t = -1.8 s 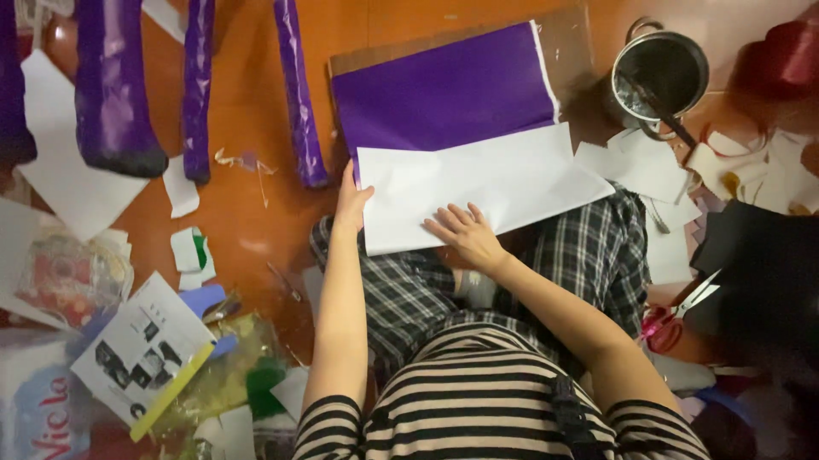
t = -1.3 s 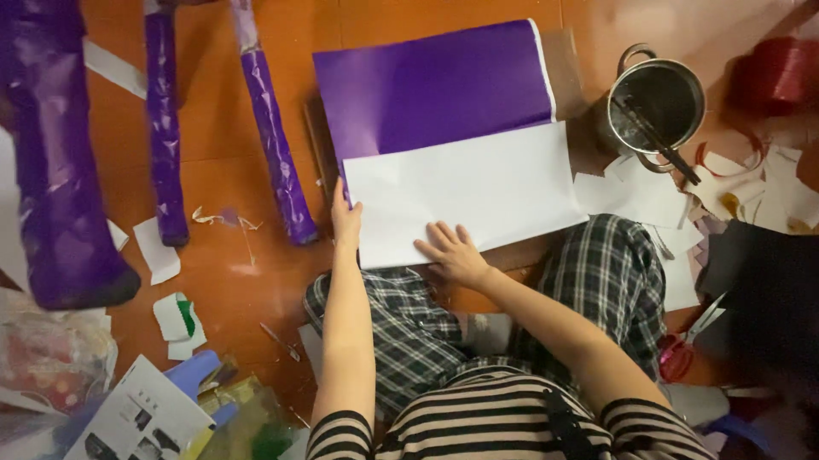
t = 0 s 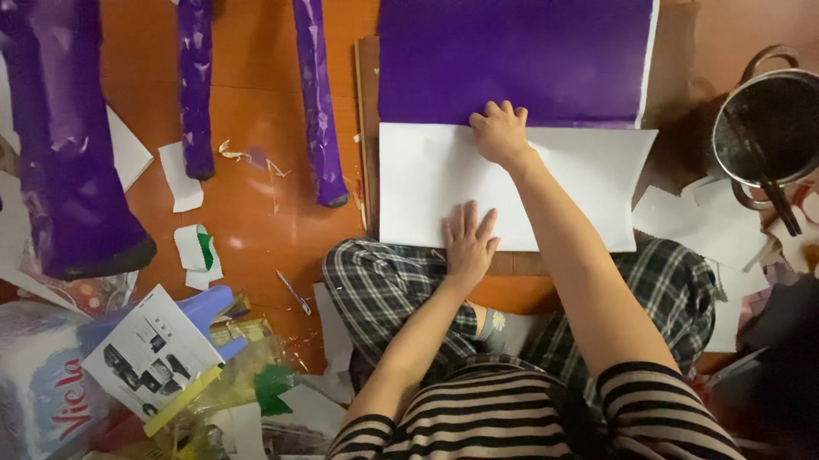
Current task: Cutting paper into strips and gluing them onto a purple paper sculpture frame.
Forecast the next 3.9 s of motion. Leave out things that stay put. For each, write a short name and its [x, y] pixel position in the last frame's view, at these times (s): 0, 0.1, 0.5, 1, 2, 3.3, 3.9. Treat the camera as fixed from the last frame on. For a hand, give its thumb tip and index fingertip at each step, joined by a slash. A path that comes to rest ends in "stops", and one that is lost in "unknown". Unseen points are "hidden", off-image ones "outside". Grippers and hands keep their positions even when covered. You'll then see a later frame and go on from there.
large purple and white paper sheet: [512, 125] [511, 124] [510, 123] [509, 129] [517, 129] [518, 182] [511, 171]
left hand: [499, 239]/[494, 209] [498, 241]/[494, 212] [500, 242]/[494, 212] [500, 249]/[495, 216] [414, 251]/[435, 197] [427, 202]/[427, 177] [402, 201]/[400, 197]
right hand: [478, 130]/[475, 127] [479, 126]/[476, 123] [481, 125]/[481, 117] [486, 138]/[476, 128] [591, 219]/[596, 212] [619, 231]/[616, 225] [618, 224]/[628, 218]

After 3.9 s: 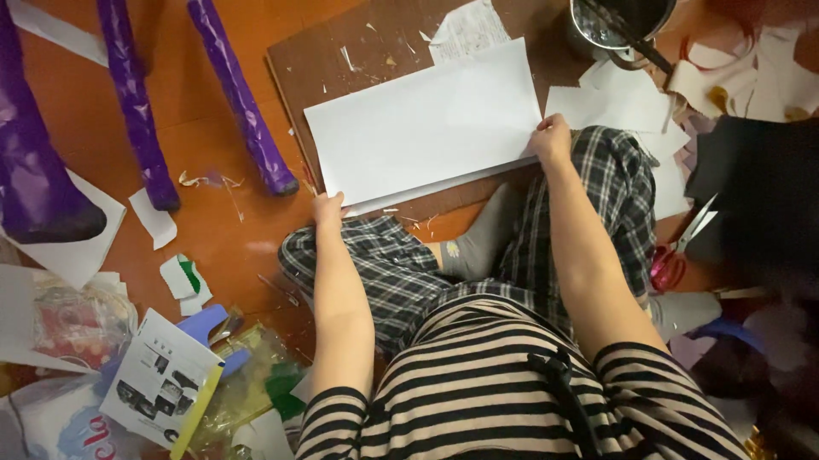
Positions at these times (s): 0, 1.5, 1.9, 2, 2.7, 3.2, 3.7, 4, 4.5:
large purple and white paper sheet: [425, 125] [423, 147] [422, 139] [426, 138] [430, 166] [411, 159] [413, 147] [419, 154] [420, 151]
left hand: [343, 187]/[343, 187] [390, 153]/[375, 127] [366, 135]/[350, 111] [359, 134]/[341, 111] [344, 194]/[306, 174] [349, 228]/[300, 210] [347, 215]/[337, 205] [351, 219]/[342, 206] [355, 217]/[340, 202]
right hand: [531, 136]/[538, 128] [418, 138]/[403, 114] [445, 106]/[448, 76] [476, 94]/[487, 61] [487, 190]/[495, 189] [705, 318]/[708, 311] [654, 362]/[655, 358] [652, 353]/[688, 368] [767, 396]/[773, 394]

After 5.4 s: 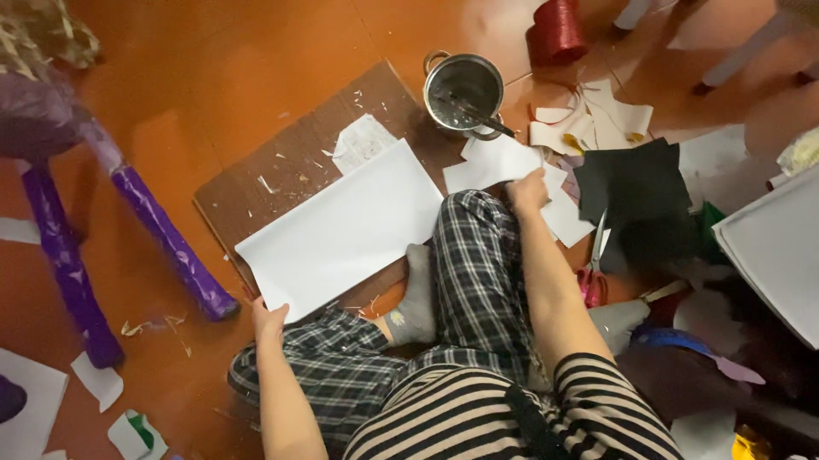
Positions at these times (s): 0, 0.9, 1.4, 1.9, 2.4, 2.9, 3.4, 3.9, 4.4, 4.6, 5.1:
large purple and white paper sheet: [343, 230] [347, 197] [349, 200] [349, 203] [354, 202] [360, 206] [357, 206] [358, 206] [362, 208] stops
black-handled pinking shears: hidden [409, 297] [309, 307] [301, 304] [293, 290] [282, 276] [278, 259] [273, 244] [279, 251] [274, 257] [365, 320]
folded white paper strip: hidden hidden hidden hidden hidden hidden hidden hidden hidden [231, 274] [195, 415]
left hand: [288, 303]/[266, 294] [289, 275]/[269, 263] [287, 279]/[257, 263] [287, 282]/[258, 267] [279, 270]/[257, 269] [281, 270]/[263, 259] [280, 270]/[261, 258] [278, 267]/[261, 255] [281, 268]/[264, 259] [252, 291]/[221, 278] [216, 430]/[183, 428]
right hand: [517, 181]/[541, 171] [415, 294]/[416, 309] [301, 309]/[316, 322] [292, 316]/[308, 323] [278, 300]/[296, 308] [268, 284]/[286, 295] [266, 272]/[282, 276] [257, 256]/[265, 231] [265, 262]/[271, 231] [260, 262]/[264, 238] [360, 327]/[355, 307]

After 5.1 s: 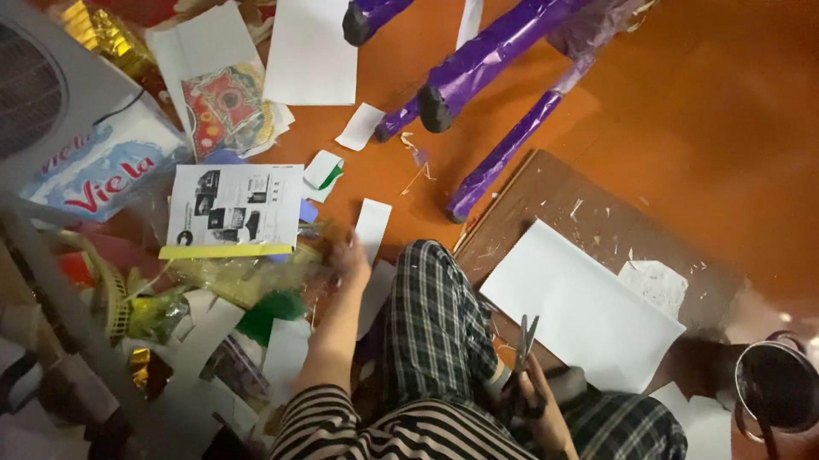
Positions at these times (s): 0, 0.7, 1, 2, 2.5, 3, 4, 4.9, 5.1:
large purple and white paper sheet: [582, 304] [576, 311] [587, 308] [594, 311] [598, 308] [606, 303] [623, 323] [615, 322] [607, 318]
black-handled pinking shears: [525, 368] [518, 374] [521, 353] [527, 322] [540, 296] [544, 279] [574, 302] [571, 387] [551, 388]
folded white paper strip: [370, 233] [393, 257] stops
folded white paper strip: hidden hidden hidden hidden hidden hidden [480, 219] [368, 254] [368, 254]
left hand: [357, 251]/[352, 224] [487, 286]/[477, 287] [509, 305]/[510, 292] [516, 302]/[512, 269] [516, 303]/[512, 269] [521, 299]/[519, 267] [458, 256]/[441, 218] [535, 310]/[529, 302] [524, 319]/[524, 305]
right hand: [521, 368]/[524, 349] [524, 372]/[516, 354] [524, 352]/[520, 338] [522, 321]/[529, 311] [532, 301]/[539, 290] [533, 279]/[543, 271] [561, 305]/[578, 288] [567, 392]/[576, 372] [551, 397]/[553, 369]

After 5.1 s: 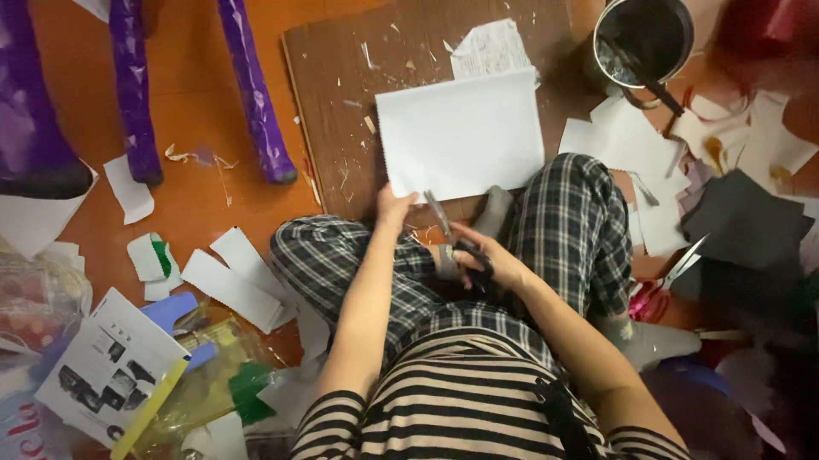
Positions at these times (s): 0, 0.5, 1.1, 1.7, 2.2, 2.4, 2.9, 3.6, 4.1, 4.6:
large purple and white paper sheet: [461, 135] [435, 136] [429, 139] [427, 141] [429, 138] [430, 142] stops
black-handled pinking shears: [454, 240] [417, 231] [416, 229] [408, 186] [405, 168] [404, 173] [400, 153] [430, 178] [457, 226] [446, 252]
folded white paper strip: hidden hidden hidden hidden hidden hidden hidden [219, 209] [231, 263] [231, 263]
left hand: [417, 192]/[409, 180] [397, 198]/[387, 184] [396, 198]/[384, 183] [394, 200]/[381, 181] [395, 201]/[386, 181] [398, 200]/[389, 182] [401, 204]/[392, 184] [270, 247]/[242, 234] [381, 202]/[372, 191] [411, 201]/[405, 193]
right hand: [454, 252]/[449, 221] [408, 230]/[409, 216] [406, 240]/[411, 210] [400, 196]/[406, 178] [393, 175]/[399, 153] [389, 180]/[400, 155] [384, 160]/[396, 133] [427, 193]/[426, 163] [455, 239]/[455, 210] [448, 254]/[443, 239]

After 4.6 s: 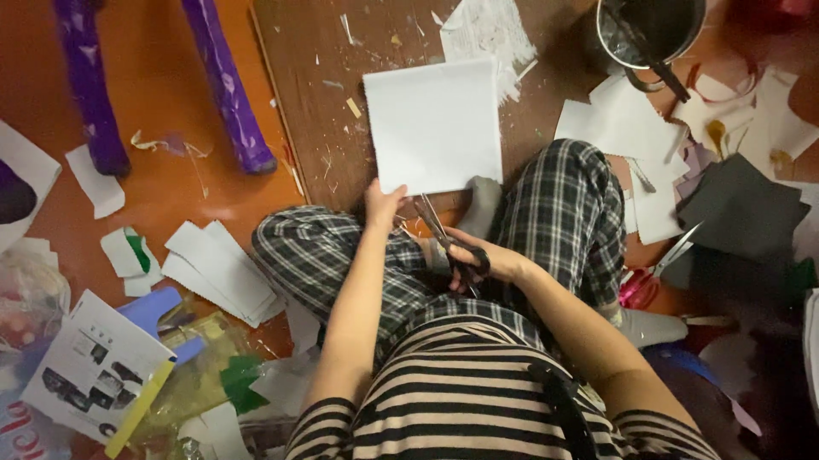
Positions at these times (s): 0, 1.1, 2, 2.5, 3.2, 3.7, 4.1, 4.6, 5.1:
large purple and white paper sheet: [434, 126] [426, 110] [424, 109] [427, 118] [444, 135] [444, 135] [452, 129] [400, 112] [390, 124]
black-handled pinking shears: [447, 243] [422, 185] [413, 143] [411, 129] [435, 118] [489, 199] [501, 196] [449, 226] [430, 208]
folded white paper strip: hidden hidden hidden hidden [275, 153] [232, 274] stops
left hand: [406, 185]/[400, 175] [406, 178]/[388, 163] [402, 175]/[385, 149] [407, 177]/[386, 152] [313, 207]/[274, 180] [277, 222]/[268, 216] [437, 172]/[432, 172] [406, 169]/[386, 153] [402, 178]/[385, 163]
right hand: [450, 246]/[443, 227] [412, 199]/[418, 174] [400, 153]/[408, 129] [395, 141]/[407, 110] [429, 127]/[434, 96] [498, 210]/[486, 175] [512, 209]/[503, 175] [447, 228]/[443, 212] [418, 219]/[426, 192]

